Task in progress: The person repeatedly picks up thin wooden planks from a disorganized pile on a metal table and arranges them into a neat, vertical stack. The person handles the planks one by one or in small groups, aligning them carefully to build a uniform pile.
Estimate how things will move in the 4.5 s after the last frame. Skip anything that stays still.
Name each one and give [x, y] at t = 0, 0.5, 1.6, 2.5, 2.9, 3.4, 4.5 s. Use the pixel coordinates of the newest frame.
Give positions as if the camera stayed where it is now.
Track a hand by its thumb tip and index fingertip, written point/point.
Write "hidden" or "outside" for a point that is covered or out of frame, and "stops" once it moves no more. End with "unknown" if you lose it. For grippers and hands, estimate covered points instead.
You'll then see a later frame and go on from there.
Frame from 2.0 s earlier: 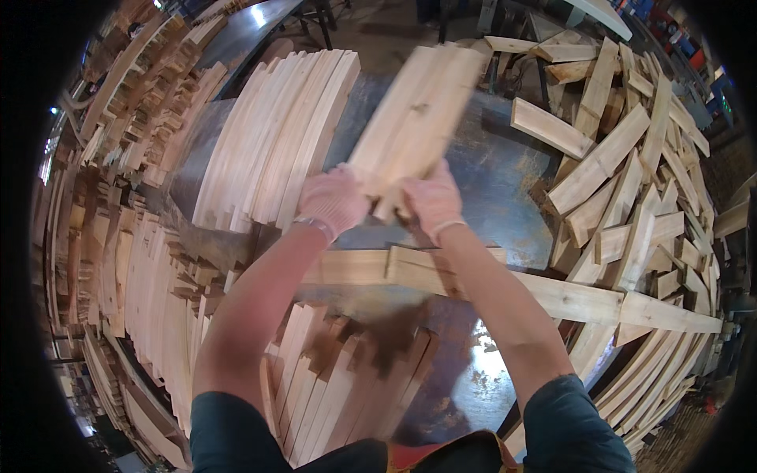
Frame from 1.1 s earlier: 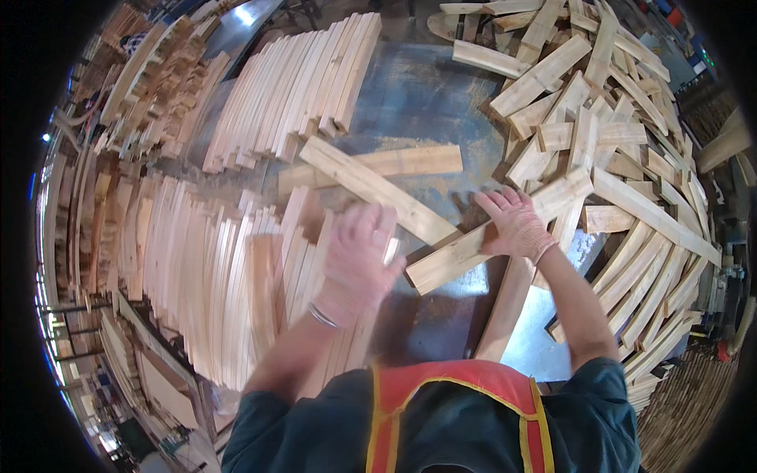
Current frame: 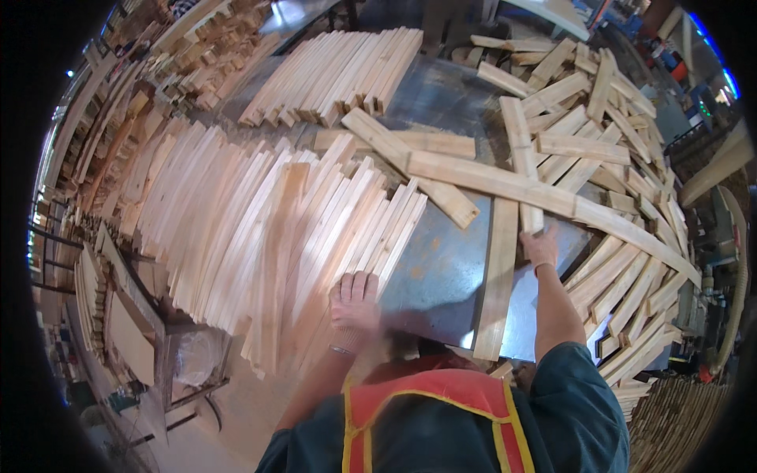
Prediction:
curved wooden plank: [405, 143] [405, 143] [405, 143] [405, 143] [405, 143] [405, 143] [489, 249]
flat wooden plank: [499, 272] [499, 272] [499, 272] [499, 272] [452, 274] [418, 275] [418, 275]
pale wooden plank: [520, 163] [453, 264] [421, 251] [412, 257] hidden hidden hidden
curved wooden plank: [491, 181] [491, 181] [491, 181] [427, 265] [412, 262] [412, 262] hidden
left hand: [376, 305]/[372, 276] [383, 306]/[374, 276] [418, 332]/[392, 314] [404, 325]/[398, 286] [400, 349]/[393, 318] [288, 314]/[255, 287] [194, 286]/[173, 285]
right hand: [523, 235]/[549, 226] [430, 331]/[431, 313] [439, 280]/[430, 271] [397, 369]/[394, 356] [438, 275]/[459, 244] [450, 252]/[446, 240] [505, 307]/[499, 294]

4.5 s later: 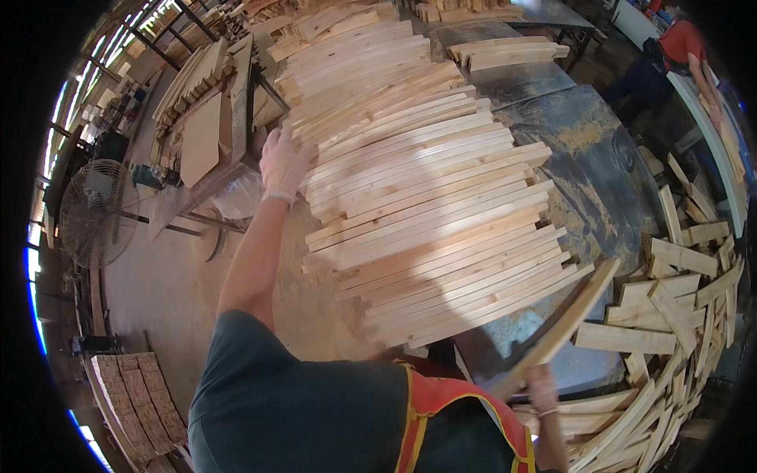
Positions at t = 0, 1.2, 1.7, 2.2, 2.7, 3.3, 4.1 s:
curved wooden plank: [558, 331] [592, 278] [635, 206] [592, 138] [610, 150] stops
large bundle of wooden planks: [432, 231] [515, 260] [579, 173] [558, 92] [569, 91] stops
pale wooden plank: [625, 339] [625, 339] [625, 339] [625, 339] [619, 331] [550, 272] [476, 249]
left hand: [312, 146]/[291, 129] [434, 277]/[434, 249] [544, 131]/[530, 131] [498, 34]/[492, 39] [555, 141]/[577, 129] [483, 290]/[504, 256] [374, 237]/[390, 207]
right hand: [524, 382]/[530, 369] [550, 340]/[559, 329] [610, 242]/[613, 236] [572, 125]/[581, 137] [603, 299]/[613, 281] [560, 413]/[570, 435] [452, 249]/[477, 259]

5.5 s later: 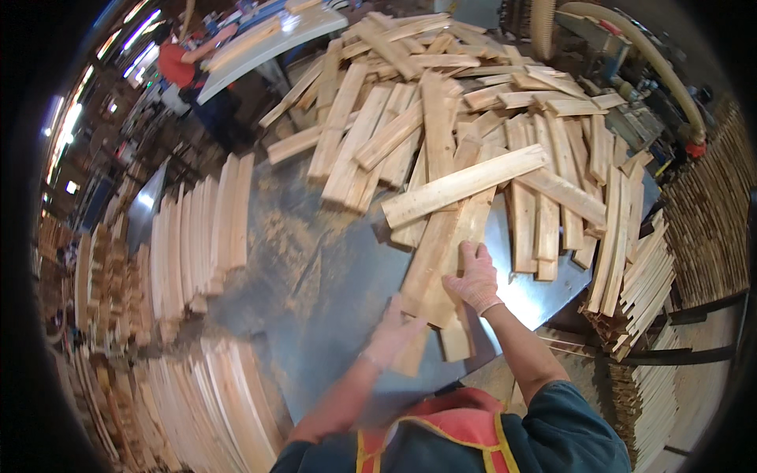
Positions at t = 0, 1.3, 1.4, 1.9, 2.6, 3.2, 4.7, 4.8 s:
curved wooden plank: [465, 186] [411, 100] [402, 23] hidden hidden hidden hidden hidden
tan wooden plank: [432, 260] [347, 283] [355, 278] [328, 324] [262, 380] [264, 392] hidden hidden
tan wooden plank: [464, 248] [374, 354] stops
left hand: [415, 327]/[385, 297] [354, 344]/[331, 318] [349, 329]/[326, 302] [325, 377]/[304, 353] [300, 430]/[273, 417] [376, 372]/[349, 340] [326, 422]/[294, 404] [354, 407]/[316, 385]
right hand: [447, 279]/[466, 245] [411, 174]/[419, 155] [416, 119]/[435, 101] [392, 211]/[416, 179] [294, 420]/[287, 405] [499, 227]/[519, 203] [320, 399]/[309, 371] [377, 348]/[369, 307]

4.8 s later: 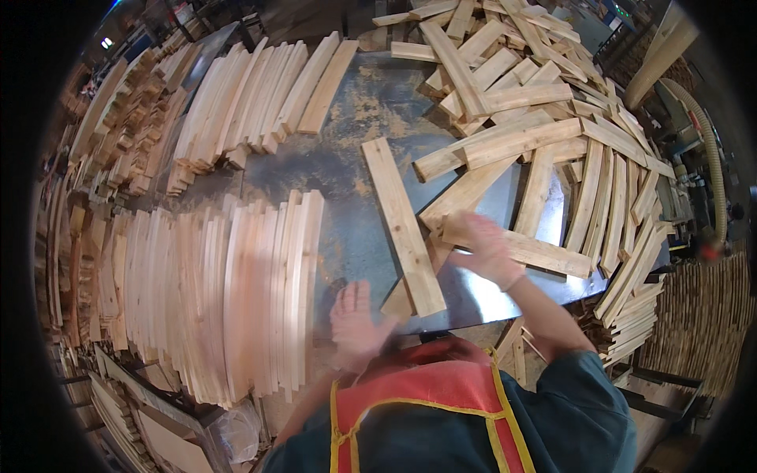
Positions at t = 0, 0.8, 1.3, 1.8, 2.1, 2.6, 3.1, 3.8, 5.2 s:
knotty wooden plank: [402, 225] [384, 241] [335, 265] [312, 280] hidden hidden hidden hidden hidden
tan wooden plank: [426, 266] [426, 266] [426, 266] [426, 266] [426, 266] [470, 234] [455, 250] [449, 260] [442, 278]
pale wooden plank: [517, 246] [452, 158] [349, 261] [324, 274] hidden hidden hidden hidden hidden
wide wooden plank: hidden hidden [519, 185] [524, 188] [497, 252] [462, 220] [506, 49] hidden hidden
knotty wooden plank: hidden hidden [483, 158] [483, 158] [483, 158] [483, 158] [483, 158] [483, 158] [427, 225]
curved wooden plank: hidden hidden hidden hidden hidden hidden hidden [474, 122] [452, 93]
left hand: [393, 317]/[359, 282] [380, 334]/[359, 309] [350, 363]/[322, 333] [357, 346]/[334, 312] [399, 318]/[384, 281] [409, 294]/[395, 270] [409, 303]/[393, 279] [409, 311]/[395, 282] [403, 293]/[375, 266]
right hand: [446, 262]/[452, 221] [459, 176]/[462, 156] [343, 281]/[354, 274] [492, 220]/[524, 203] [475, 304]/[462, 288] [438, 314]/[424, 306] [504, 102]/[496, 92] [499, 146]/[502, 139] [477, 152]/[491, 126]

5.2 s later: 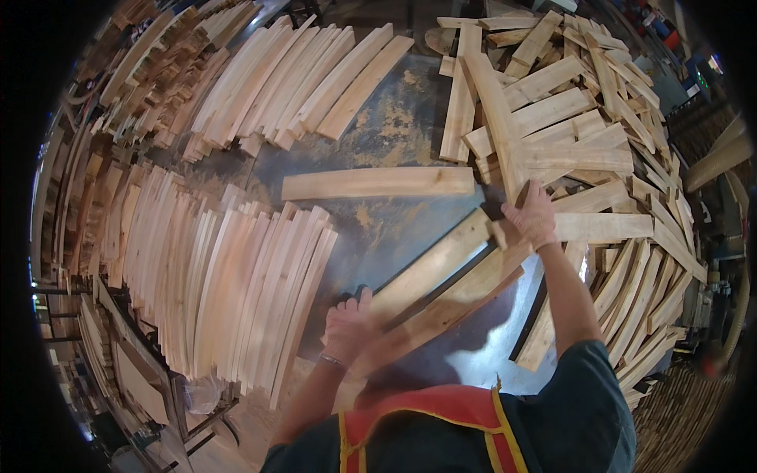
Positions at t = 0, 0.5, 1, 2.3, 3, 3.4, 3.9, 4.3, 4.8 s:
tan wooden plank: [438, 317] [438, 317] [438, 317] [368, 285] hidden hidden hidden hidden hidden
knotty wooden plank: [426, 272] [366, 287] [314, 309] hidden hidden hidden hidden hidden hidden
curved wooden plank: [499, 128] [382, 287] [323, 308] hidden hidden hidden hidden hidden hidden
pale wooden plank: hidden hidden hidden [563, 218] [621, 215] [558, 212] [444, 307] [352, 341] [352, 341]
pale wooden plank: hidden hidden hidden [593, 285] [593, 285] [593, 285] [593, 285] [596, 277] [509, 292]
left hand: [379, 333]/[360, 296] [360, 373]/[363, 341] [351, 373]/[335, 346] [345, 403]/[345, 381] [388, 385]/[375, 360] [395, 378]/[385, 354] [426, 363]/[414, 340] [334, 343]/[322, 316] [476, 354]/[458, 314]
right hand: [507, 205]/[533, 179] [367, 391]/[365, 360] [335, 299]/[335, 269] [361, 371]/[370, 349] [578, 198]/[585, 173] [566, 246]/[578, 225] [441, 348]/[455, 312] [567, 291]/[590, 284] [566, 288]/[583, 275]

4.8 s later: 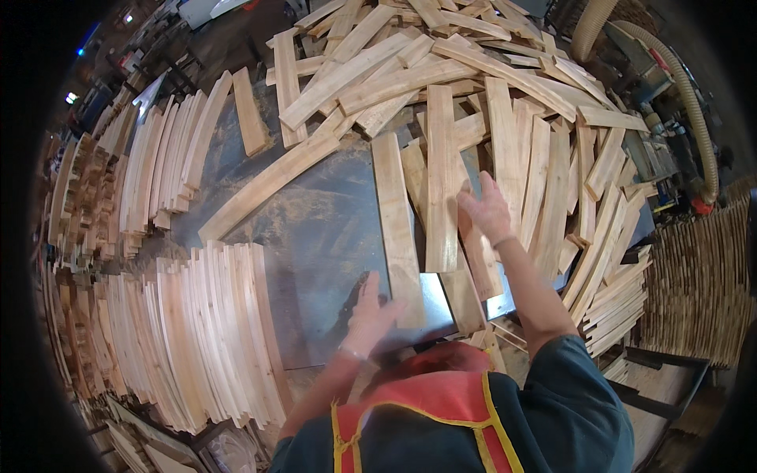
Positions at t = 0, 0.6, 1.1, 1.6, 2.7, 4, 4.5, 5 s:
pale wooden plank: [397, 231] [328, 236] [274, 325] hidden hidden hidden hidden hidden
flat wooden plank: [441, 177] [366, 277] [276, 320] [278, 332] hidden hidden hidden hidden
tan wooden plank: [441, 223] [441, 223] [441, 223] [370, 244] [297, 313] hidden hidden hidden
pale wooden plank: [506, 154] [506, 154] [506, 154] [506, 154] [300, 309] [300, 327] hidden hidden
pair of wooden planks: hidden hidden hidden hidden [442, 151] [392, 285] [311, 290] [304, 317]
pale wooden plank: hidden hidden hidden hidden hidden [497, 191] [497, 191] [408, 254]
left hand: [402, 303]/[371, 275] [364, 313]/[340, 286] [311, 375]/[278, 355] [381, 335]/[343, 302] [322, 359]/[292, 335] [369, 358]/[347, 328] [344, 365]/[303, 340] [369, 346]/[336, 319]
right hand: [461, 200]/[481, 182] [365, 276]/[370, 262] [292, 329]/[293, 312] [403, 242]/[414, 209] [317, 333]/[314, 312] [405, 288]/[404, 250] [313, 317]/[324, 281] [420, 270]/[421, 243]

